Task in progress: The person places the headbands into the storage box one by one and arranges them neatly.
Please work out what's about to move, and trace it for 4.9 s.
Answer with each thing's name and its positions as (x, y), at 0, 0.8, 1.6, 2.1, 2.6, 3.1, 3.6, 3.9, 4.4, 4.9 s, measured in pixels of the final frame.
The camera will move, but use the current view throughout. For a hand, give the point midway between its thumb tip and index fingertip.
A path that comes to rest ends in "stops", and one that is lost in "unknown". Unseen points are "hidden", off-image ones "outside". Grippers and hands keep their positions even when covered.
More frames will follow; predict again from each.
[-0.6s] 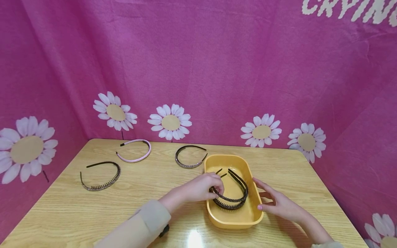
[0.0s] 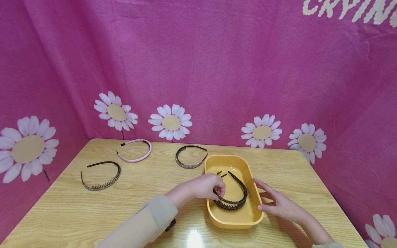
left hand: (221, 195) (220, 198) (222, 194) (219, 188) (208, 178) (196, 166) (186, 161) (184, 161) stops

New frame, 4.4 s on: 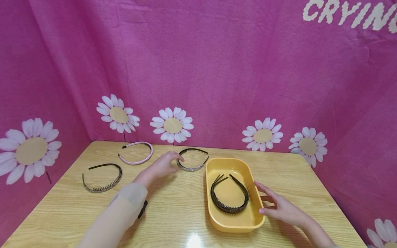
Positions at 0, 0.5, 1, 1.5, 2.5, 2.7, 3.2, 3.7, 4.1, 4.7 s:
silver rhinestone headband: (189, 169) (190, 169) (190, 170) (188, 171) (184, 177) (184, 178) (185, 180) (185, 180) (186, 178) (187, 177)
left hand: (184, 163) (183, 165) (182, 165) (181, 166) (181, 174) (181, 176) (184, 179) (185, 178) (184, 177) (184, 175)

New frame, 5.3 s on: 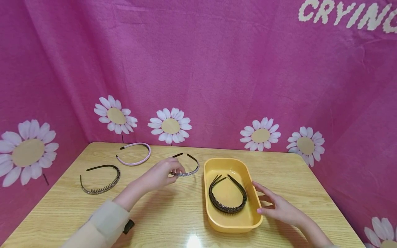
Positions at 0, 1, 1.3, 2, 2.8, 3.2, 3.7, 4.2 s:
silver rhinestone headband: (186, 174) (204, 173) (212, 174) (227, 184) (233, 196) (234, 199) (233, 203) (234, 206)
left hand: (184, 173) (202, 172) (210, 173) (224, 183) (232, 193) (232, 197) (233, 200) (233, 202)

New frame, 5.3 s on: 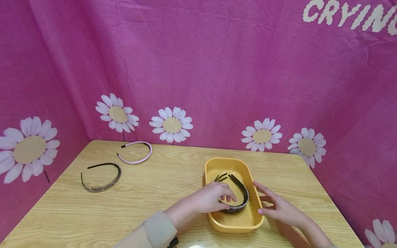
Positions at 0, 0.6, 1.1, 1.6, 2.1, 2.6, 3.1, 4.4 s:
brown toothed headband: (105, 187) (105, 187) (105, 187) (105, 187) (105, 187) (105, 187) (105, 187) (114, 182)
left hand: (233, 201) (227, 194) (212, 185) (188, 179) (160, 171) (135, 167) (125, 171) (121, 181)

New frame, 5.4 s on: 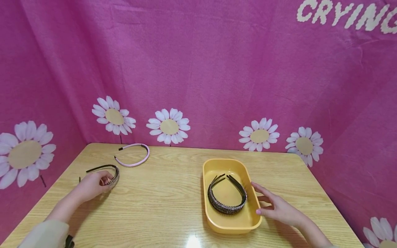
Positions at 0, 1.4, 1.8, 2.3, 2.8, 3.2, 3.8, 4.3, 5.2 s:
brown toothed headband: (110, 183) (119, 167) (124, 161) (131, 157) (141, 155) (156, 159) (185, 169) (205, 178) (227, 191)
left hand: (119, 182) (125, 166) (129, 162) (136, 157) (146, 156) (159, 159) (185, 170) (203, 178) (223, 189)
right hand: (254, 194) (254, 193) (254, 193) (254, 193) (254, 193) (254, 193) (252, 188) stops

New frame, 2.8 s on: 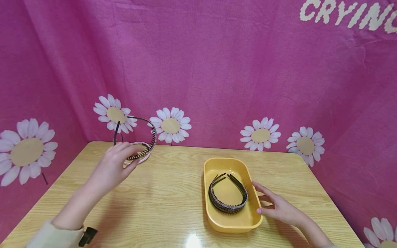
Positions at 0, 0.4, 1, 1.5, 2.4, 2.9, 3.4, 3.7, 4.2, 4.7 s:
brown toothed headband: (143, 154) (158, 157) (187, 168) (207, 177) (228, 190) (233, 197) (233, 203) stops
left hand: (147, 154) (160, 158) (187, 169) (205, 177) (224, 188) (229, 195) (230, 198) (230, 200) (230, 200) (229, 197)

